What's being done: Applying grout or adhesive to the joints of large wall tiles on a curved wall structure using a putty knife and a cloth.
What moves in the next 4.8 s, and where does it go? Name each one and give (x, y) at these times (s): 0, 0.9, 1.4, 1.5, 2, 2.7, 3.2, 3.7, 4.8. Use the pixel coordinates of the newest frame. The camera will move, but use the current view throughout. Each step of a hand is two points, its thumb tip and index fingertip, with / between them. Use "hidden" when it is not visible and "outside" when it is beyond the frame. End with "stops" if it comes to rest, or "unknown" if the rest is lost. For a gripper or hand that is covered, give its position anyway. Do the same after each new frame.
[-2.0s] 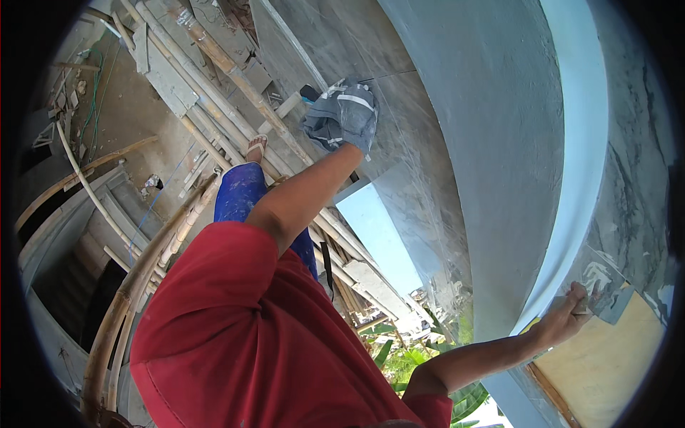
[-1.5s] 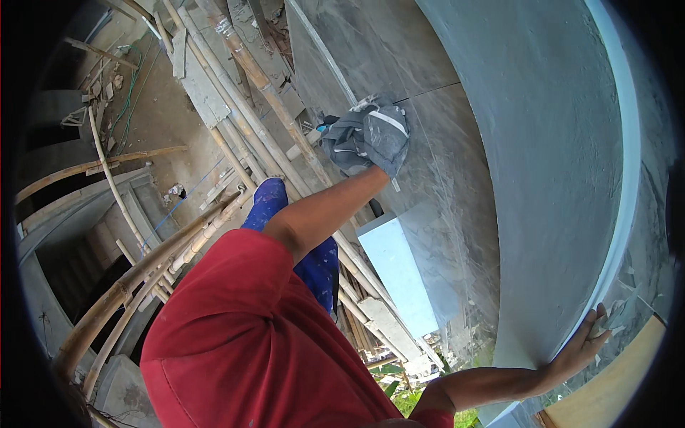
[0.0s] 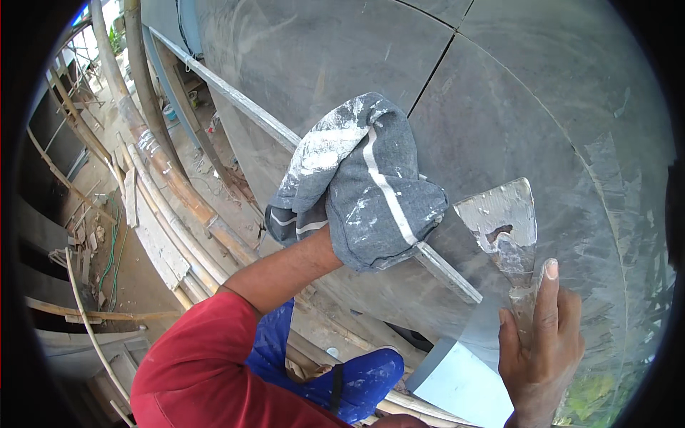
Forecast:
paint-stained gray cloth: (359, 182) (360, 180) (355, 185) (353, 186) (352, 185) (349, 187) (382, 129) (418, 134) (393, 157)
wooden-handled putty knife: (516, 267) (488, 141) (480, 137) (493, 161) (472, 145) (463, 129) (500, 342) (487, 358) (602, 139)
left hand: (405, 224)/(419, 200) (420, 220)/(432, 195) (415, 215)/(418, 200) (413, 213)/(414, 198) (405, 217)/(408, 196) (402, 216)/(399, 202) (439, 162)/(457, 131) (471, 182)/(497, 149) (451, 196)/(473, 167)
right hand: (521, 315)/(546, 258) (526, 238)/(509, 159) (518, 225)/(507, 155) (516, 229)/(507, 157) (498, 223)/(483, 155) (498, 205)/(485, 135) (479, 368)/(510, 347) (466, 373)/(498, 358) (629, 245)/(617, 159)

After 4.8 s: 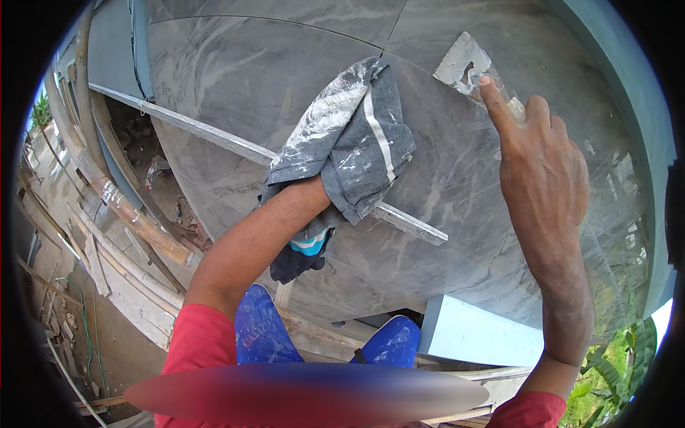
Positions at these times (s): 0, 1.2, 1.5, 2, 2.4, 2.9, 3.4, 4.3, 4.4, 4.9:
paint-stained gray cloth: (340, 150) (336, 157) (335, 159) (336, 161) (334, 163) (336, 164) (329, 35) (291, 269) (305, 262) (300, 218)
wooden-handled putty knife: (484, 86) outside outside outside outside outside (499, 134) (510, 292) (500, 296) (369, 284)
left hand: (392, 166)/(403, 141) (386, 171)/(393, 150) (384, 171)/(388, 153) (387, 168)/(388, 152) (385, 168)/(385, 152) (384, 161)/(382, 146) (386, 6)/outside (314, 252)/(316, 261) (338, 235)/(341, 239) (322, 200)/(329, 195)
right hand: (531, 140)/(498, 93) (479, 28)/outside (496, 9)/outside outside outside outside (495, 165)/(510, 123) (496, 305)/(515, 282) (485, 310)/(501, 289) (360, 289)/(376, 279)

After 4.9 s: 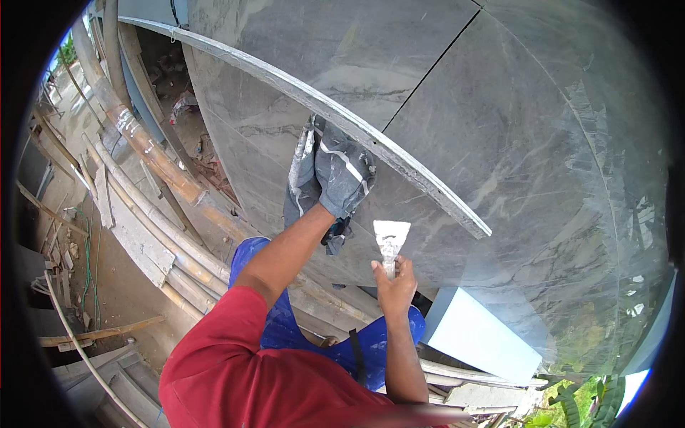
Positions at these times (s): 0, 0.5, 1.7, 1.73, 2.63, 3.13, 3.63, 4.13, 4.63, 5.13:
paint-stained gray cloth: (330, 173) (299, 174) (295, 216) (294, 217) (284, 211) (275, 209) (276, 208) (275, 209) (284, 210) (285, 207)
wooden-handled putty knife: (389, 259) (366, 216) (381, 175) (378, 179) (324, 220) (325, 193) (335, 186) (329, 204) (351, 198) (356, 202)
left hand: (357, 159)/(366, 154) (329, 162)/(325, 158) (308, 207)/(306, 191) (309, 207)/(307, 192) (296, 198)/(292, 194) (287, 195)/(283, 194) (288, 193)/(284, 192) (288, 193)/(284, 192) (295, 194)/(290, 194) (297, 192)/(292, 187)
right hand: (378, 263)/(397, 255) (363, 207)/(360, 214) (382, 163)/(370, 168) (382, 163)/(370, 167) (323, 213)/(315, 222) (326, 184)/(314, 194) (333, 184)/(319, 195) (330, 191)/(319, 202) (345, 193)/(342, 205) (350, 200)/(350, 212)

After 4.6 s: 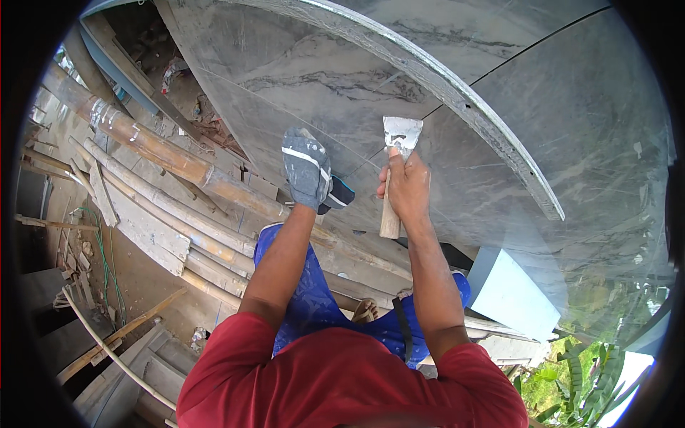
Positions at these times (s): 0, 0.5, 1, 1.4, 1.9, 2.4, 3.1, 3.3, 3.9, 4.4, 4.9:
wooden-handled putty knife: (398, 157) (404, 162) (418, 154) (419, 134) (414, 140) (416, 109) (385, 121) (378, 135) (372, 134) (372, 135) (380, 122)
left hand: (322, 151)/(315, 152) (324, 149)/(318, 145) (336, 149)/(329, 150) (332, 152)/(327, 151) (333, 151)/(327, 151) (324, 150)/(320, 149) (328, 147)/(323, 148) (327, 149)/(322, 150) (326, 145)/(322, 146) (329, 149)/(323, 153) (329, 153)/(323, 155)
right hand: (392, 152)/(387, 165) (397, 160)/(396, 173) (415, 143)/(410, 157) (415, 128)/(404, 140) (411, 122)/(399, 133) (412, 109)/(396, 118) (381, 115)/(370, 122) (373, 128)/(363, 136) (367, 126)/(356, 133) (370, 126)/(358, 132) (374, 119)/(364, 121)

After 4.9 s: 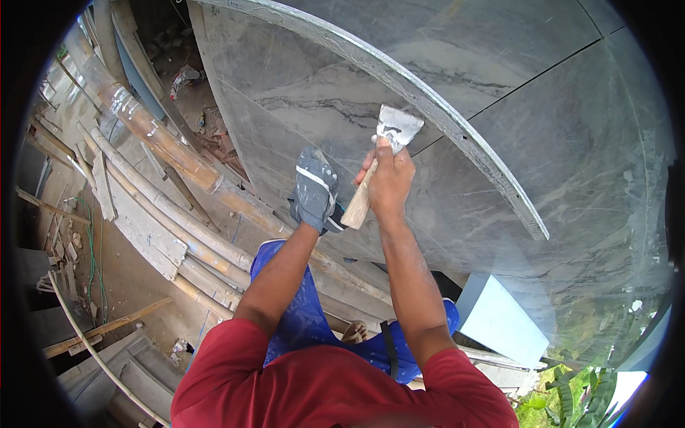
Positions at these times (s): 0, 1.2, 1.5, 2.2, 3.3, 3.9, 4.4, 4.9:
paint-stained gray cloth: (315, 190) (314, 191) (315, 191) (317, 191) (319, 193) (319, 192) (327, 197) (356, 206)
wooden-handled putty knife: (386, 150) (387, 152) (389, 152) (403, 149) (398, 162) (402, 161) (382, 286) (389, 297)
left hand: (334, 176)/(328, 178) (332, 171)/(324, 173) (331, 171)/(325, 173) (334, 176)/(328, 173) (334, 180)/(330, 177) (335, 175)/(331, 162) (344, 182)/(347, 176) (386, 172)/(381, 167)
right hand: (382, 146)/(371, 148) (381, 143)/(371, 147) (386, 138)/(375, 140) (397, 146)/(386, 148) (399, 147)/(385, 155) (399, 159)/(387, 168) (379, 280)/(376, 288) (389, 291)/(382, 297)

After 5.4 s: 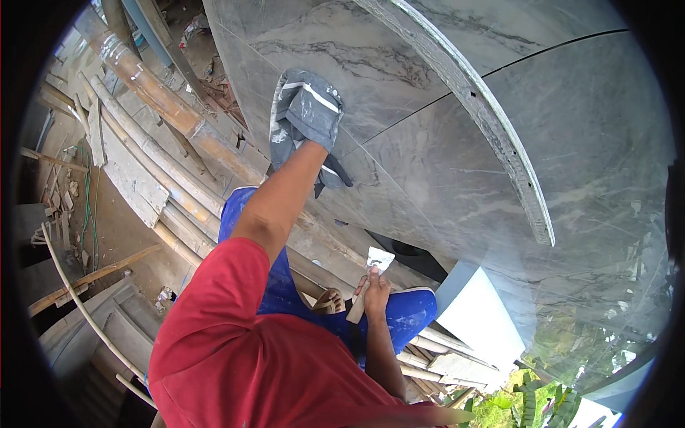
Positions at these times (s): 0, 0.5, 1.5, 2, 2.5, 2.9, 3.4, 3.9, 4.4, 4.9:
paint-stained gray cloth: (306, 120) (361, 147) (313, 124) (312, 127) (313, 126) (313, 125) (314, 125) (313, 126) (318, 136) (324, 146)
wooden-handled putty knife: (372, 274) (426, 266) (412, 206) (432, 189) (441, 196) (452, 185) (390, 173) (378, 168) (416, 206) (401, 263)
left hand: (331, 108)/(327, 106) (418, 160)/(418, 152) (348, 117)/(346, 110) (345, 119)/(341, 115) (343, 115)/(340, 111) (344, 115)/(340, 113) (351, 114)/(348, 110) (353, 114)/(350, 110) (361, 136)/(357, 134) (364, 148)/(361, 145)
right hand: (375, 268)/(366, 271) (428, 263)/(419, 264) (421, 190)/(409, 194) (439, 181)/(426, 186) (457, 181)/(441, 186) (461, 179)/(443, 183) (386, 169)/(393, 181) (374, 166)/(382, 176) (412, 201)/(414, 213) (399, 257)/(399, 261)

